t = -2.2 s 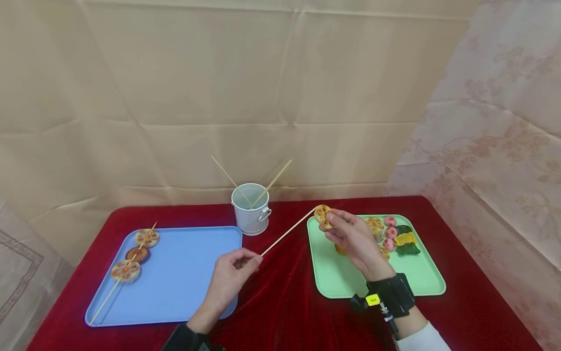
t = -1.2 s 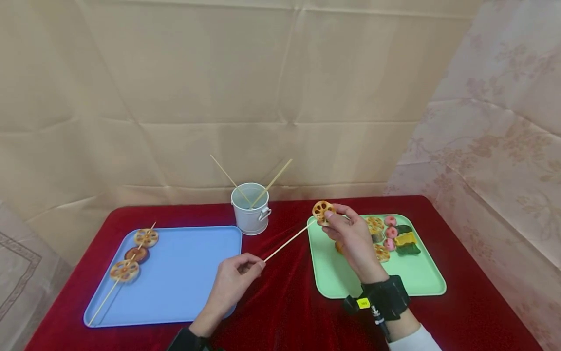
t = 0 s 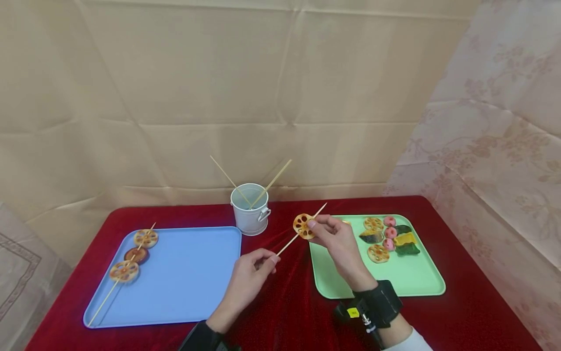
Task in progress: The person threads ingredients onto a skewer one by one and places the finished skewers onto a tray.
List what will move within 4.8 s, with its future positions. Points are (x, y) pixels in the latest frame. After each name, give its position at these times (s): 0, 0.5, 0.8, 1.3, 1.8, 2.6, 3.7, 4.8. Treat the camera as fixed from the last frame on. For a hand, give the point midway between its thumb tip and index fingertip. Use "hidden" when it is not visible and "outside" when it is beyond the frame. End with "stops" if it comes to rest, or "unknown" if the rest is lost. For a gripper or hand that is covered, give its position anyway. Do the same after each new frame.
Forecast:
wooden skewer: (287, 246) (290, 242) (290, 240) (287, 240) (279, 240) (273, 243) stops
round lotus root slice: (304, 226) (296, 234) (292, 237) (287, 241) (277, 243) (272, 246) stops
yellow scalloped food piece: (342, 246) (342, 246) (342, 246) (342, 246) (342, 246) (342, 246) (347, 238) (325, 228)
left hand: (279, 260) (283, 255) (285, 254) (284, 254) (274, 256) (267, 258) stops
right hand: (311, 222) (301, 229) (298, 232) (293, 235) (309, 226) (346, 228) (348, 238) (322, 222)

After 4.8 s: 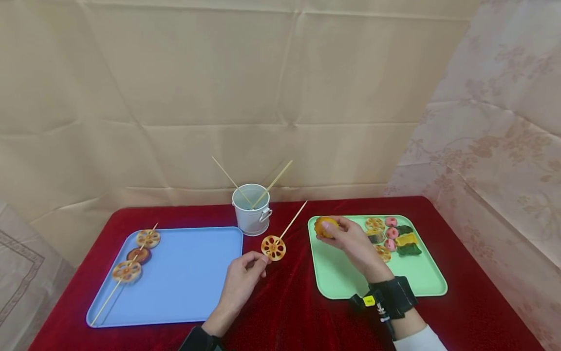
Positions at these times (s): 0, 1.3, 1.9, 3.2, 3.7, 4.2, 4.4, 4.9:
wooden skewer: (275, 245) (286, 259) (286, 259) (288, 258) (283, 257) stops
round lotus root slice: (273, 249) (284, 261) (285, 260) (286, 260) (281, 259) stops
yellow scalloped food piece: (326, 227) (329, 222) (325, 226) (302, 246) (297, 244) (292, 243) stops
left hand: (268, 261) (277, 272) (278, 272) (280, 271) (275, 271) (271, 270) stops
right hand: (324, 222) (331, 215) (325, 218) (301, 234) (326, 220) (344, 225) (343, 230) (344, 238)

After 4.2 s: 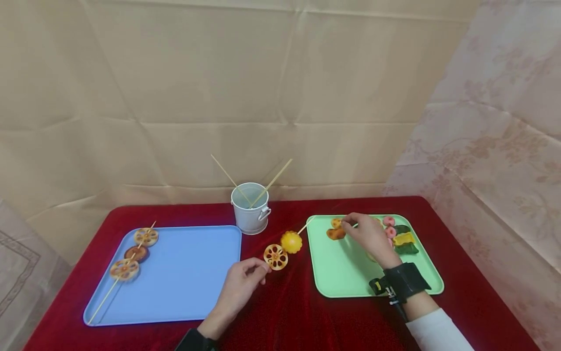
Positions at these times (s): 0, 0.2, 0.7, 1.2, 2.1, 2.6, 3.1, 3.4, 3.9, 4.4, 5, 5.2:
orange-brown grilled food piece: (336, 233) (336, 233) (336, 234) (337, 233) (324, 213) (319, 215) (317, 213) (317, 213) (309, 219) (302, 224) stops
right hand: (343, 224) (341, 229) (343, 237) (339, 234) (328, 212) (325, 210) (324, 209) (325, 209) (315, 219) (309, 226) (307, 225) (311, 220)

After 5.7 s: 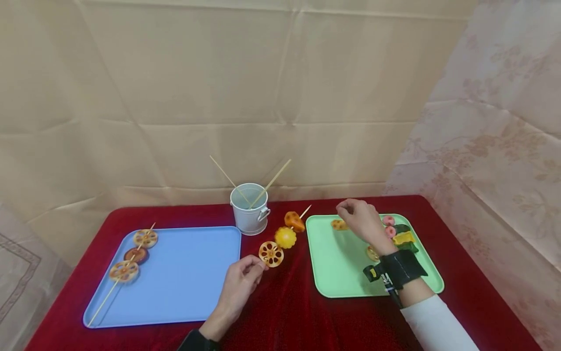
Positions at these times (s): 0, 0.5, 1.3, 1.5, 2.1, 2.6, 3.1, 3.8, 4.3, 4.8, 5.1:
spotted yellow-orange food slice: (340, 224) (338, 224) (337, 223) (337, 222) (323, 218) (319, 214) (318, 208) (306, 214) stops
right hand: (338, 210) (341, 224) (339, 224) (337, 223) (321, 216) (324, 207) (323, 203) (314, 214) (315, 214) (312, 216) (310, 216)

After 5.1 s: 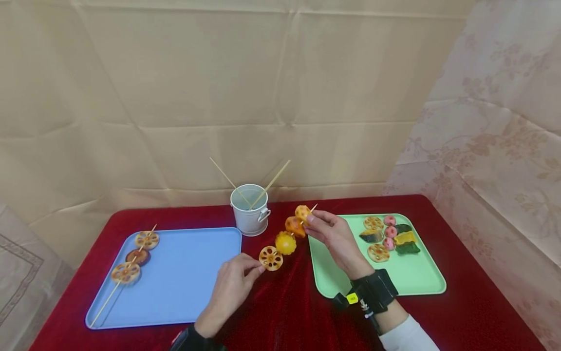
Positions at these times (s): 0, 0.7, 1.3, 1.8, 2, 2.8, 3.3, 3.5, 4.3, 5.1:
wooden skewer: (276, 253) (270, 255) (230, 261) (184, 272) (171, 274) (150, 276) stops
round lotus root slice: (271, 258) (266, 260) (226, 266) (178, 280) (165, 284) (144, 284) stops
yellow scalloped food piece: (285, 243) (280, 243) (238, 247) (193, 257) (178, 260) (155, 263) stops
orange-brown grilled food piece: (295, 226) (289, 226) (247, 229) (200, 238) (186, 241) (161, 249) stops
spotted yellow-orange food slice: (303, 214) (298, 215) (256, 216) (209, 228) (195, 232) (168, 238) stops
left hand: (265, 268) (260, 273) (221, 280) (175, 294) (162, 298) (140, 302) (134, 296) (145, 276) (222, 191) (228, 178)
right hand: (310, 216) (312, 215) (319, 215) (321, 214) (321, 214) (320, 215) (320, 217) (321, 219) (329, 234) (328, 243)

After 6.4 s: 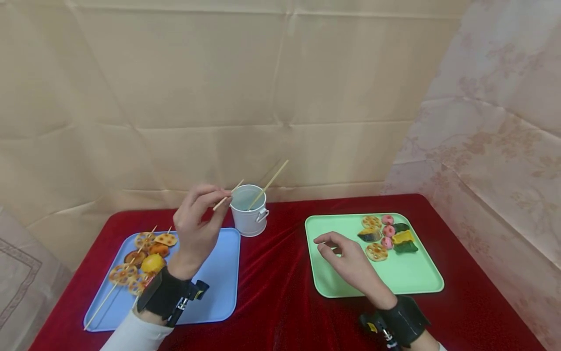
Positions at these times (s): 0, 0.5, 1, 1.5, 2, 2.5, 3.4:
wooden skewer: (229, 194) (243, 206) (269, 225) (280, 228) (296, 241) (293, 251) (276, 252)
left hand: (231, 196) (234, 209) (255, 226) (270, 240) (279, 248) (285, 266) (276, 264)
right hand: (317, 244) (304, 246) (305, 222) (313, 217) (312, 224) (306, 227) (374, 240)

